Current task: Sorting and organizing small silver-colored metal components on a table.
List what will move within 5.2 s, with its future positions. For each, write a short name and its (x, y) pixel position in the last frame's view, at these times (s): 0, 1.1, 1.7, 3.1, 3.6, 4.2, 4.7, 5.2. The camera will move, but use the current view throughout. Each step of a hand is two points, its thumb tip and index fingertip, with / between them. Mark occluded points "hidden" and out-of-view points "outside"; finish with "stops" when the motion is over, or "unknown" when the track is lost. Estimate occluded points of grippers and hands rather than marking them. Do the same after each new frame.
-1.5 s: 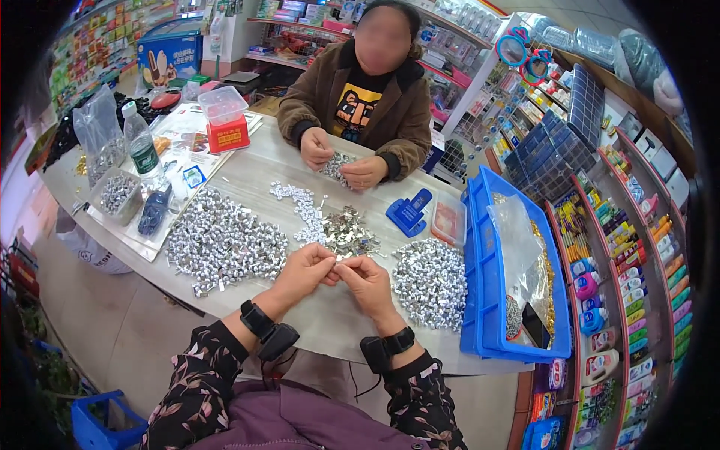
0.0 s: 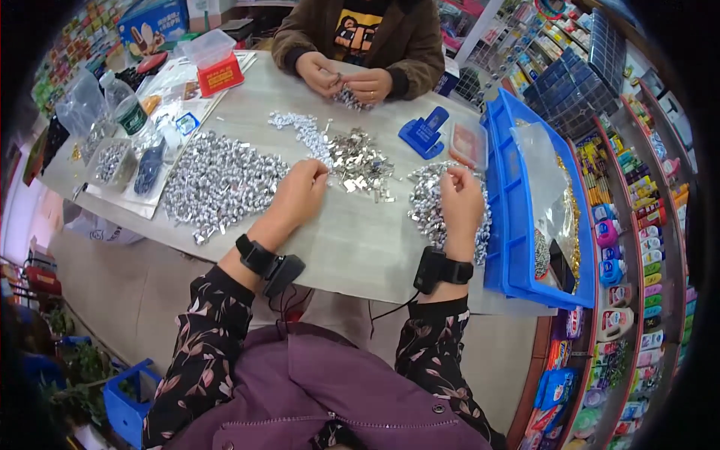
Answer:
small silver metal component: hidden (338, 187) (344, 185) (341, 186) (308, 175) hidden hidden hidden
left hand: (323, 178)/(322, 173) (329, 197)/(328, 193) (340, 184)/(337, 186) (344, 189)/(338, 183) (307, 176)/(304, 166) (328, 187)/(323, 185) (342, 184)/(342, 184) (340, 182)/(344, 186)
right hand: (446, 177)/(451, 176) (342, 194)/(348, 188) (358, 185)/(355, 183) (343, 195)/(342, 187) (382, 181)/(383, 177) (358, 191)/(362, 187) (363, 186)/(360, 184) (351, 200)/(345, 191)

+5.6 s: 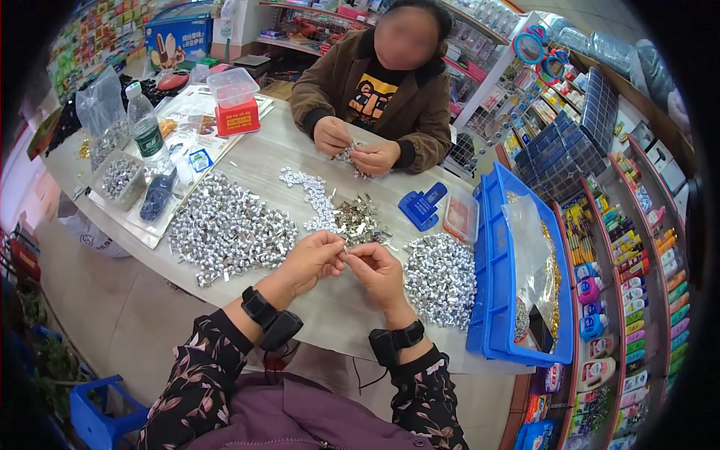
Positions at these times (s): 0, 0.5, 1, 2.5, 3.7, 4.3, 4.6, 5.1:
left hand: (340, 241)/(343, 245) (347, 256)/(343, 244) (311, 229)/(306, 221) (343, 241)/(343, 238) (352, 248)/(351, 248) (325, 236)/(319, 229) (301, 221)/(299, 213) (306, 223)/(305, 222)
right hand: (352, 257)/(351, 253) (349, 262)/(349, 257) (368, 247)/(369, 235) (352, 260)/(353, 255) (356, 256)/(356, 249) (354, 254)/(353, 243) (369, 250)/(370, 246) (356, 259)/(359, 253)

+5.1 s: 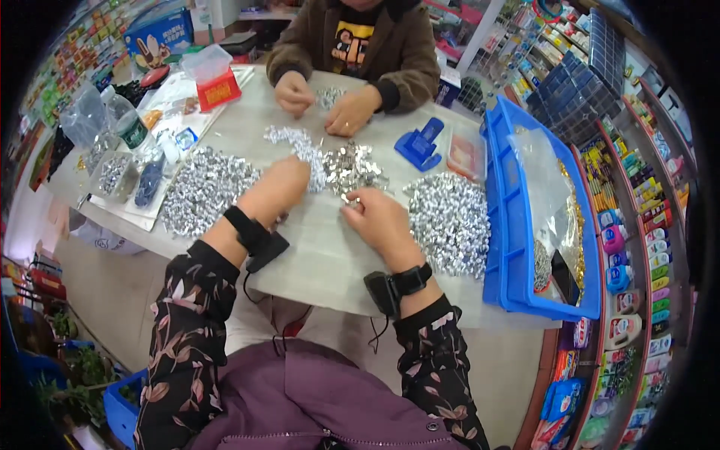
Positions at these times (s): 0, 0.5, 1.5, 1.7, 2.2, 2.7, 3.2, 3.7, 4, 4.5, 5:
small silver metal component: (350, 202) (345, 210) (347, 204) (349, 203) (347, 201) (352, 199) (340, 204) (335, 201) (337, 201) hidden hidden
left hand: (296, 181)/(296, 181) (315, 191)/(315, 191) (316, 206)/(313, 200) (315, 207)/(313, 201) (340, 200)/(339, 202) (339, 190)/(343, 193) (334, 201)/(339, 199) (329, 198)/(332, 199) (335, 202)/(334, 200) (337, 204)/(334, 203) (306, 201)/(301, 192)
right hand: (350, 210)/(354, 204) (348, 216)/(354, 213) (354, 208)/(357, 206) (357, 206)/(359, 201) (354, 209)/(351, 202) (356, 210)/(351, 204) (348, 211)/(346, 207) (342, 211)/(342, 206) (341, 213)/(338, 207) (339, 214)/(337, 206) (349, 215)/(351, 208)

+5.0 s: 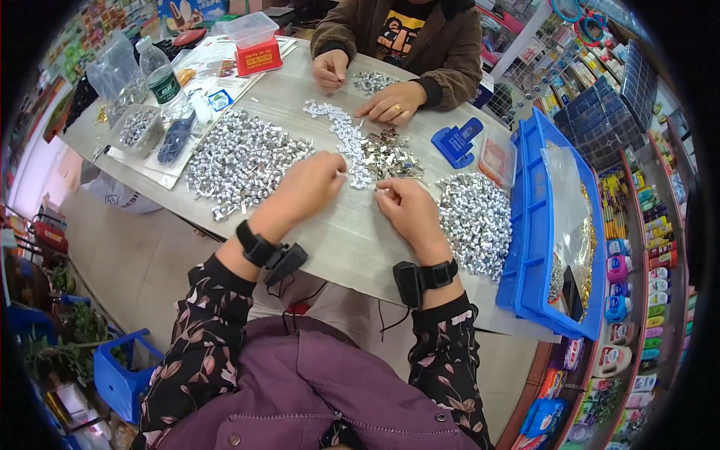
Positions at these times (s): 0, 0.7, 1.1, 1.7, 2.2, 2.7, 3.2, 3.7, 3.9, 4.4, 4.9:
left hand: (342, 176)/(337, 166) (362, 181)/(359, 179) (366, 171)/(367, 174) (363, 174)/(369, 176) (363, 173)/(368, 174) (372, 182)/(372, 179) (349, 172)/(345, 169) (358, 185)/(355, 180) (359, 187)/(357, 180) (362, 172)/(366, 177) (368, 178)/(370, 180)
right hand: (382, 197)/(385, 190) (382, 194)/(385, 189) (393, 184)/(392, 181) (382, 188)/(379, 182) (384, 187)/(380, 181) (375, 191)/(374, 185) (380, 186)/(379, 178) (385, 195)/(389, 190) (391, 190)/(394, 188) (375, 196)/(372, 188) (372, 192)/(372, 186)

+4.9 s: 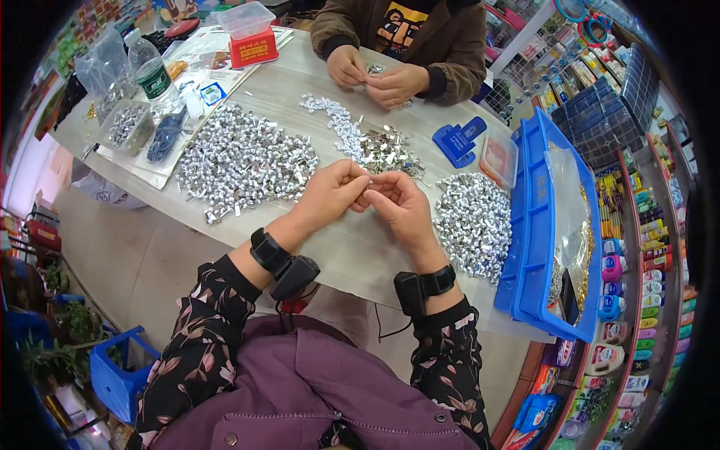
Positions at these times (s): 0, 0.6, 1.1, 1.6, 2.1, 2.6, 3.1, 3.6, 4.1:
small silver metal component: (370, 181) (371, 186) (321, 156) hidden hidden hidden hidden hidden hidden
small silver metal component: hidden hidden hidden (393, 189) (383, 180) (379, 177) (377, 184) (375, 183) hidden
left hand: (368, 178)/(369, 180) (369, 189)/(365, 187) (325, 164)/(320, 156) (366, 187)/(364, 183) (371, 175)/(373, 174) (371, 175)/(372, 177) (368, 173)/(372, 174) (370, 176)/(373, 176) (374, 188)/(372, 185)
right hand: (372, 193)/(372, 186) (365, 195)/(366, 190) (395, 190)/(400, 184) (400, 195)/(405, 190) (390, 187)/(393, 183) (388, 184)/(387, 172) (382, 192)/(381, 186) (380, 192)/(380, 186) (372, 196)/(372, 189)

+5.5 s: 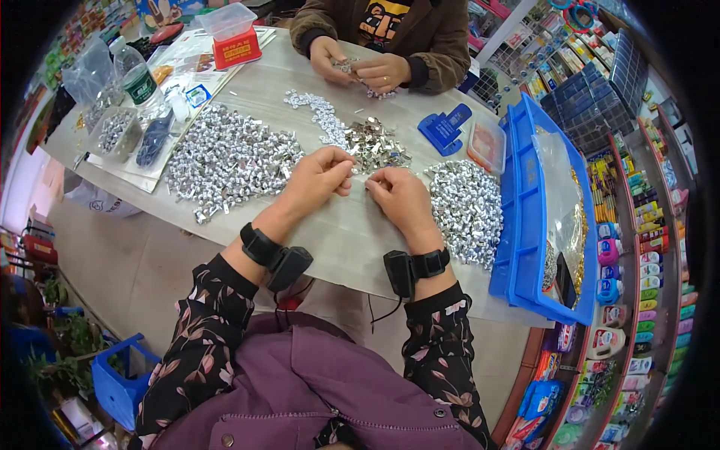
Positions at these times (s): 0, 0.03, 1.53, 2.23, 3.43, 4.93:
small silver metal component: (367, 186) (367, 185) (356, 174) (356, 173) hidden hidden
small silver metal component: hidden hidden hidden hidden (359, 172) (276, 133)
left hand: (352, 167)/(348, 172) (351, 163)/(348, 168) (350, 163)/(352, 167) (359, 179)/(355, 173) (353, 164)/(355, 168) (280, 137)/(274, 131)
right hand: (374, 184)/(380, 180) (373, 183)/(379, 179) (364, 182)/(364, 175) (361, 187)/(360, 181) (364, 181)/(363, 175) (386, 177)/(388, 171)

